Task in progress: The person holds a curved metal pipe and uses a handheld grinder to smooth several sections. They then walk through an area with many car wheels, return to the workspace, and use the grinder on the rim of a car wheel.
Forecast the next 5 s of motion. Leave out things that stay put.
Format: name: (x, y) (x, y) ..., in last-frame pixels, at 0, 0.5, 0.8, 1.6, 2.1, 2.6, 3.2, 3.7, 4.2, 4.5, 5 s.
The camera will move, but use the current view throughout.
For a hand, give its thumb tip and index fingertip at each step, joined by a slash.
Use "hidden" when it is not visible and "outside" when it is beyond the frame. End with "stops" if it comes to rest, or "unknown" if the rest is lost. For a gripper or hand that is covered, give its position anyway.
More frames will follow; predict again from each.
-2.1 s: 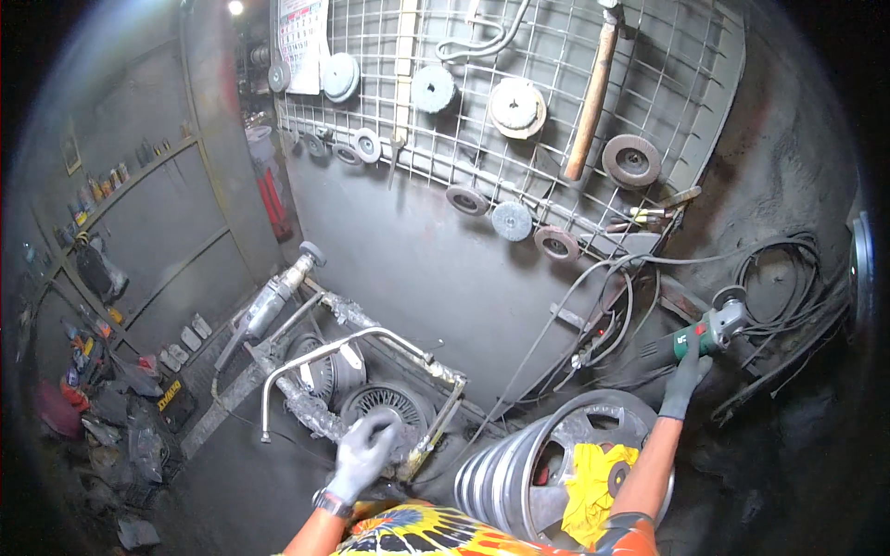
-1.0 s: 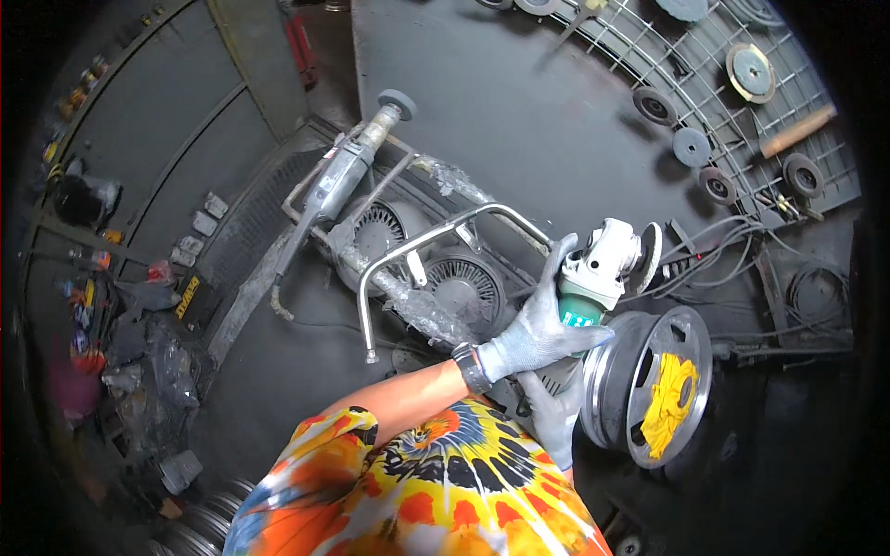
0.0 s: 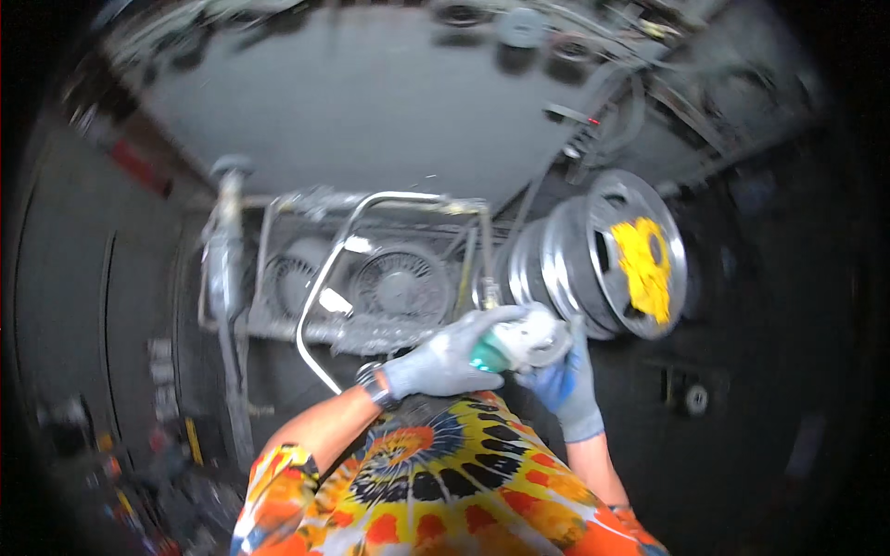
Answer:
green angle grinder: (496, 350) (463, 345) (470, 333) (503, 314) (502, 316) (501, 313) (498, 312) (497, 309) (498, 296) (499, 295) (494, 303)
small grey grinding disc: (552, 342) (534, 332) (534, 312) (541, 258) (538, 261) (533, 258) (532, 257) (563, 248) (634, 274) stops
left hand: (496, 382)/(520, 309) (471, 376)/(482, 298) (482, 358)/(483, 289) (513, 314)/(498, 283) (508, 316)/(499, 291) (506, 313)/(501, 294) (500, 313)/(499, 296) (498, 310)/(499, 291) (496, 297)/(500, 288) (497, 300)/(502, 287) (489, 308)/(494, 291)
right hand: (575, 320)/(530, 312) (516, 341)/(521, 314) (521, 339)/(530, 301) (549, 270)/(548, 250) (548, 270)/(543, 247) (546, 268)/(543, 247) (554, 265)/(551, 252) (573, 258)/(563, 260) (637, 271)/(641, 283) (643, 254)/(644, 273) (668, 243)/(668, 250)

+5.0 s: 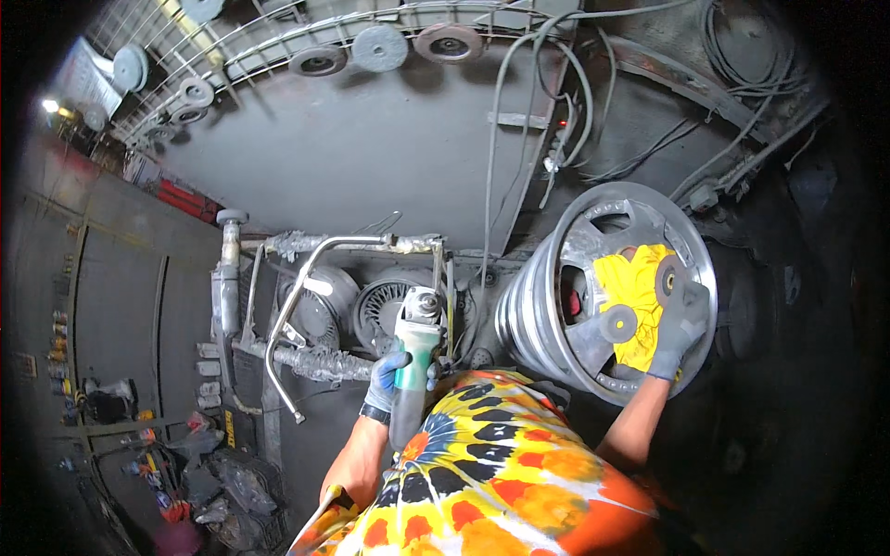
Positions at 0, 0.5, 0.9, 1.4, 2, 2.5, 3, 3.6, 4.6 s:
green angle grinder: (416, 350) (394, 362) (345, 374) (333, 378) (328, 377) (330, 374) (331, 378) (331, 382) (333, 395)
reddish-brown flap disc: (670, 281) (409, 300) (338, 328) (327, 339) (323, 341) (313, 340) (307, 340) (309, 342) (297, 353)
left hand: (401, 356)/(425, 336) (378, 363)/(407, 336) (330, 365)/(366, 348) (319, 368)/(359, 361) (314, 370)/(355, 362) (319, 366)/(354, 360) (318, 367)/(358, 366) (318, 371)/(360, 373) (320, 380)/(358, 385)
right hand: (678, 278)/(682, 287) (468, 286)/(468, 286) (383, 318)/(390, 321) (372, 335)/(382, 336) (367, 333)/(381, 334) (362, 352)/(367, 338) (340, 348)/(331, 334) (336, 350)/(337, 342) (329, 368)/(323, 356)

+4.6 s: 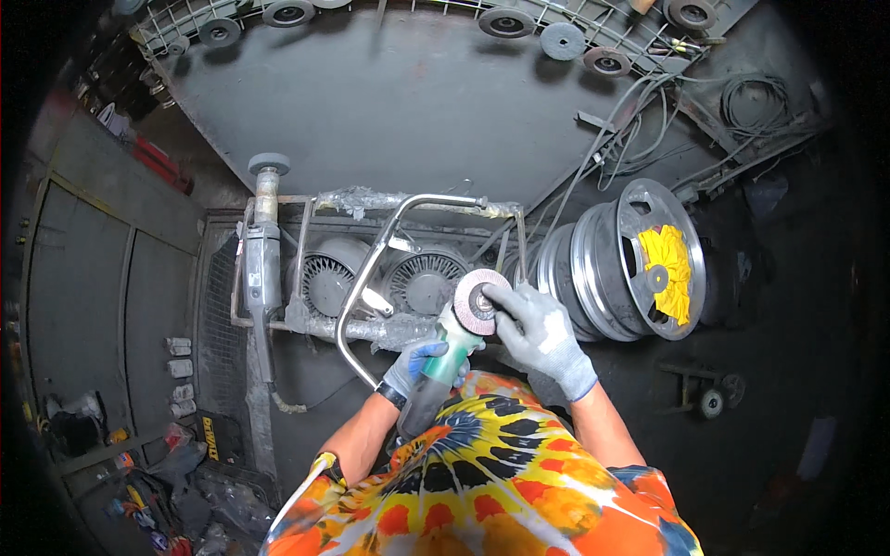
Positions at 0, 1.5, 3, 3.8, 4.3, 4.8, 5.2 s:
green angle grinder: (448, 361) (607, 380) (413, 349) (410, 349) (409, 351) (408, 354) (402, 349)
reddish-brown flap disc: (483, 302) (632, 306) (400, 302) stops
curved metal pipe: (375, 250) (375, 250) (396, 265) stops
left hand: (441, 345)/(469, 347) (571, 436)/(560, 391) (374, 360)/(373, 362) stops
right hand: (504, 317)/(501, 304) (616, 386)/(608, 354) (395, 374)/(425, 336) (395, 374)/(427, 330) (391, 375)/(426, 335) (390, 377)/(425, 338) (384, 374)/(416, 332)

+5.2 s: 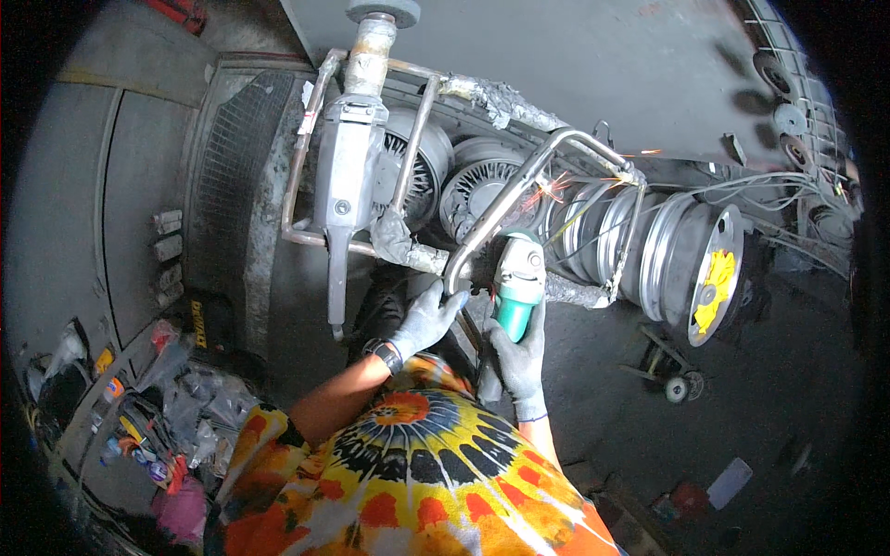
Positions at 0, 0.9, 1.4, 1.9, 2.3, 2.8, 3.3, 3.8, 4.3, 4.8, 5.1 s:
right hand: (494, 331)/(532, 287) (494, 325)/(535, 284) (497, 323)/(535, 284) (500, 317)/(539, 276) (502, 315)/(541, 275) (502, 315)/(539, 275) (505, 317)/(540, 279) (504, 320)/(543, 280) (497, 325)/(537, 285) stops

